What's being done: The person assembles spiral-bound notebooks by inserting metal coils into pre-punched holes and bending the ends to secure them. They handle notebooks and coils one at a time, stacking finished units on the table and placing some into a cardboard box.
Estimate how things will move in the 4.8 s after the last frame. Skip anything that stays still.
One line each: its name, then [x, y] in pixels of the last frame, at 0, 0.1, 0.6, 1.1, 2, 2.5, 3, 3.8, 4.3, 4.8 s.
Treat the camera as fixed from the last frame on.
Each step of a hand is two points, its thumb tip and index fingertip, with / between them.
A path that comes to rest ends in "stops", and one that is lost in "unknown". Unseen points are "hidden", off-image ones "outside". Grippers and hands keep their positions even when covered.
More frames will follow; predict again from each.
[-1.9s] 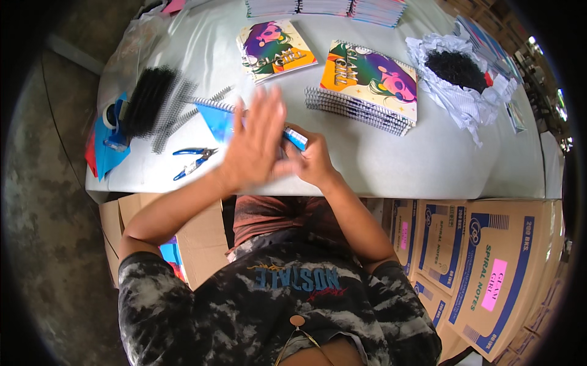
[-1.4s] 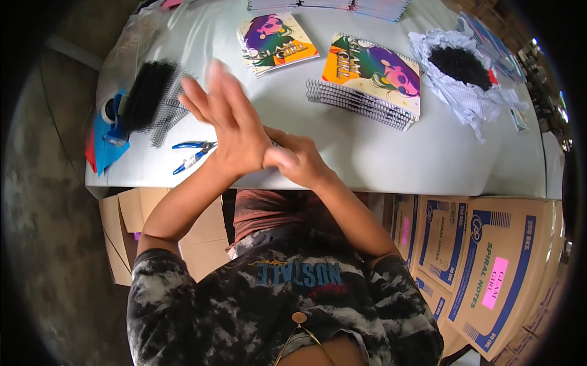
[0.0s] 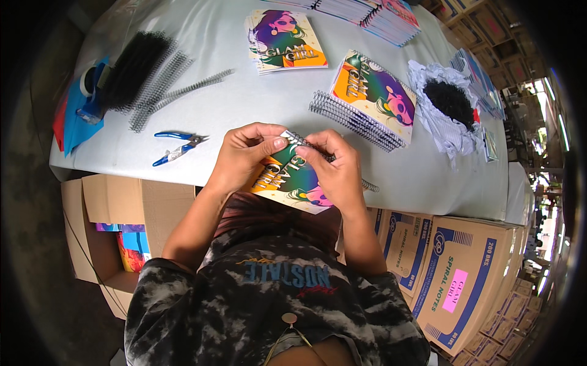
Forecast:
Glam Girl spiral notebook: [293, 178] [296, 180] [335, 157] [381, 98] [378, 93] stops
Glam Girl notebook: [286, 39] [286, 39] [286, 39] [286, 39] [283, 122] [296, 134] [297, 122] stops
black metal spiral coil: [186, 90] [186, 90] [186, 90] [186, 90] [186, 90] [185, 78] [227, 82] [222, 106] [236, 81] [239, 82]
left hand: [282, 142]/[286, 134] [287, 141]/[293, 133] [308, 132]/[307, 96] [331, 79]/[329, 67] [216, 110]/[213, 74] [192, 73]/[185, 69] [225, 83]/[227, 92] [240, 82]/[237, 97] [234, 75]/[230, 93] [239, 88]/[238, 84]
right hand: [303, 146]/[304, 140] [302, 153]/[307, 147] [363, 140]/[369, 134] [394, 134]/[414, 128] [323, 140]/[325, 133] [326, 141]/[326, 126] [329, 131]/[332, 113] [328, 135]/[329, 121] stops

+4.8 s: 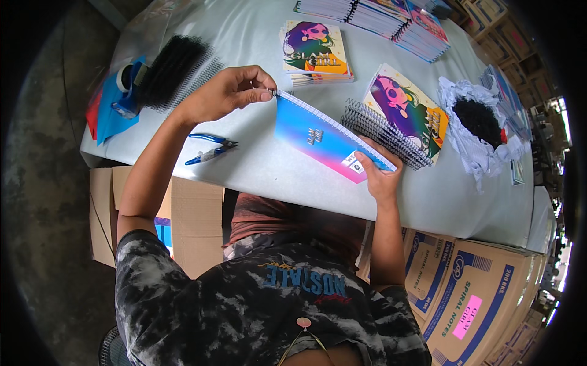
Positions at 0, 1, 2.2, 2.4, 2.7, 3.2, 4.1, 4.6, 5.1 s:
Glam Girl notebook: [328, 139] [324, 143] [309, 146] [299, 153] [293, 158] [295, 155] [297, 154] [298, 161] [295, 159]
black metal spiral coil: [272, 92] [276, 101] [232, 82] [240, 97] [252, 123] [253, 117] [277, 120] [260, 117] [261, 119]
left hand: [272, 99]/[272, 94] [273, 107]/[276, 97] [285, 159]/[272, 100] [288, 153]/[255, 90] [276, 148]/[231, 85] [292, 193]/[279, 133] [296, 143]/[260, 62] [290, 170]/[257, 96] [297, 207]/[297, 145]
right hand: [358, 154]/[359, 138] [353, 155]/[352, 140] [342, 163]/[338, 146] [335, 176]/[331, 158] [320, 178]/[322, 160] [325, 173]/[323, 155] stops

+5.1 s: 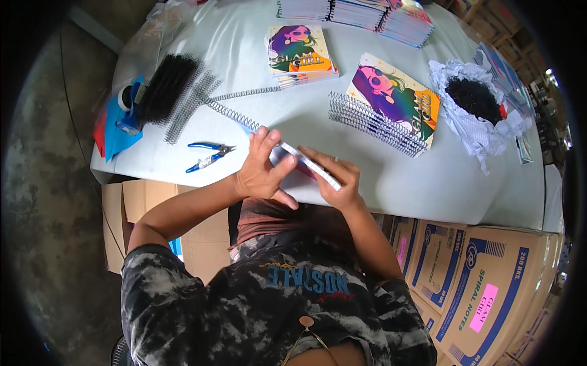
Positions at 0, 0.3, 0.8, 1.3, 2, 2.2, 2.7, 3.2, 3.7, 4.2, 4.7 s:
Glam Girl notebook: [289, 157] [284, 144] [287, 153] [286, 156] [279, 144] [306, 133] [310, 173] [312, 177] [331, 172] [400, 94] [396, 93]
black metal spiral coil: [244, 120] [253, 113] [247, 113] [274, 140] [276, 125] [306, 114] [314, 131] [315, 133] [370, 168] [410, 73] [406, 70]
left hand: [293, 203]/[281, 140] [295, 204]/[293, 153] [303, 193]/[288, 121] [301, 194]/[270, 113] [325, 222]/[329, 160] [327, 198]/[303, 123] [298, 132]/[309, 122] [301, 133]/[307, 128] [320, 141]/[323, 140] [363, 70]/[352, 81] [290, 80]/[298, 60]
right hand: [316, 164]/[308, 146] [314, 161]/[313, 142] [311, 167]/[304, 147] [305, 172]/[299, 150] [302, 172]/[305, 144] [294, 190]/[300, 127] [317, 138]/[317, 139] [314, 145]/[319, 143] [343, 149]/[350, 139] [431, 127]/[433, 121] [430, 132]/[444, 128]

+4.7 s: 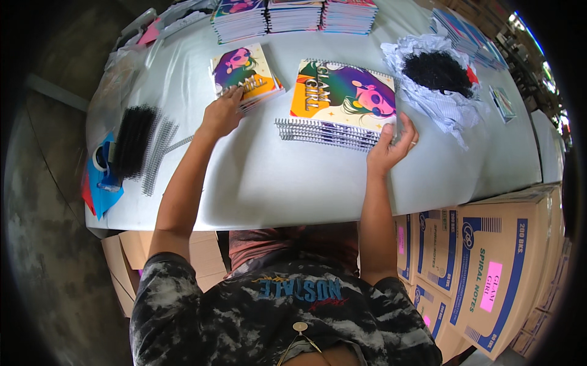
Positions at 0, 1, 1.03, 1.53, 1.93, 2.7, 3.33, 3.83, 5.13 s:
Glam Girl notebook: [243, 72] [227, 128] [238, 134] [283, 167] [278, 165] [275, 157] [266, 172] [250, 192] [255, 200]
black metal spiral coil: [183, 142] [183, 142] [183, 142] [183, 142] [177, 157] [166, 193] [148, 199] [165, 175] [154, 197]
left hand: [239, 109]/[241, 87] [159, 161]/[133, 122] [173, 167]/[155, 125] [247, 183]/[250, 174] [219, 133]/[216, 128] [208, 137]/[206, 129] [238, 171]/[212, 126] [241, 200]/[191, 160] [244, 175]/[213, 174]
right hand: [388, 124]/[403, 115] [277, 126]/[275, 118] [285, 136]/[284, 128] [304, 173]/[312, 163] [307, 169]/[304, 152] [308, 163]/[302, 148] [300, 180]/[289, 166] [287, 204]/[276, 192] [277, 201]/[266, 185]

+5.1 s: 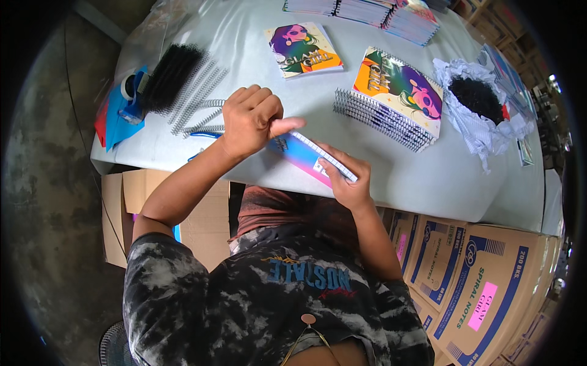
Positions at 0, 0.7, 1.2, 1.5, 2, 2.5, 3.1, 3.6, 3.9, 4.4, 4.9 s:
Glam Girl notebook: [301, 156] [303, 146] [306, 144] [307, 143] [302, 154] [308, 144] [308, 153] [305, 154] [307, 154] [304, 157] [301, 173]
black metal spiral coil: [206, 114] [213, 88] [203, 83] [199, 94] [199, 93] [207, 92] [199, 117] [204, 101] [199, 123] [194, 117] [207, 127]
left hand: [301, 126]/[268, 117] [272, 119]/[283, 99] [276, 126]/[280, 114] [280, 121]/[277, 111] [281, 112]/[280, 109] [282, 123]/[286, 109] [282, 129]/[283, 116] [276, 130]/[277, 118] [279, 132]/[280, 120] [278, 120]/[278, 109] [275, 129]/[268, 118]
right hand: [322, 163]/[319, 143] [330, 150]/[328, 135] [332, 149]/[330, 133] [333, 148]/[331, 132] [337, 140]/[332, 128] [338, 146]/[336, 131] [336, 153]/[331, 138] [332, 157]/[327, 140] [336, 155]/[329, 139] [335, 150]/[333, 135] [331, 157]/[326, 148]

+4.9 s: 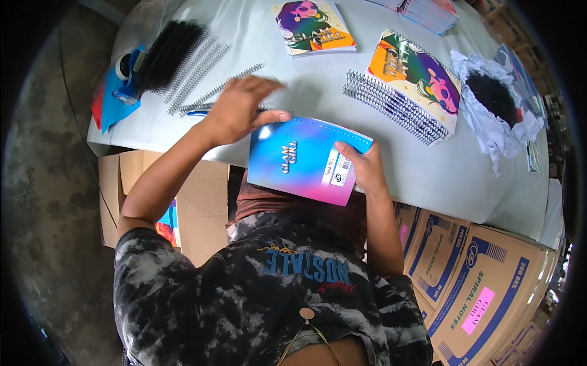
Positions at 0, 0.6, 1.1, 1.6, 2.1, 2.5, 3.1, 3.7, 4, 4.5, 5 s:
Glam Girl notebook: [305, 159] [305, 160] [307, 163] [304, 166] [308, 155] [306, 148] [307, 143] [309, 147] [310, 143] [298, 137] [313, 138]
black metal spiral coil: [204, 107] [240, 103] [244, 102] [254, 98] [254, 92] [209, 89] [195, 98] [202, 98] [251, 91] [230, 76] [234, 76]
blue-handled pliers: [198, 113] [240, 136] [284, 136] [290, 142] [241, 118] [202, 94] stops
left hand: [279, 111]/[272, 98] [233, 138]/[228, 136] [274, 136]/[266, 137] [284, 133]/[274, 138] [236, 125]/[232, 118] [266, 98]/[276, 82] [282, 112]/[287, 96] [282, 122]/[285, 110] [291, 135]/[276, 72] [298, 175]/[267, 106] [280, 107]/[298, 83]
right hand: [338, 144]/[333, 134] [341, 151]/[339, 138] [338, 152]/[335, 140] [333, 162]/[331, 145] [341, 151]/[339, 139] [345, 137]/[342, 130] [348, 139]/[346, 122] [343, 154]/[336, 138] [340, 152]/[335, 133] [332, 153]/[326, 135] [338, 143]/[335, 124]

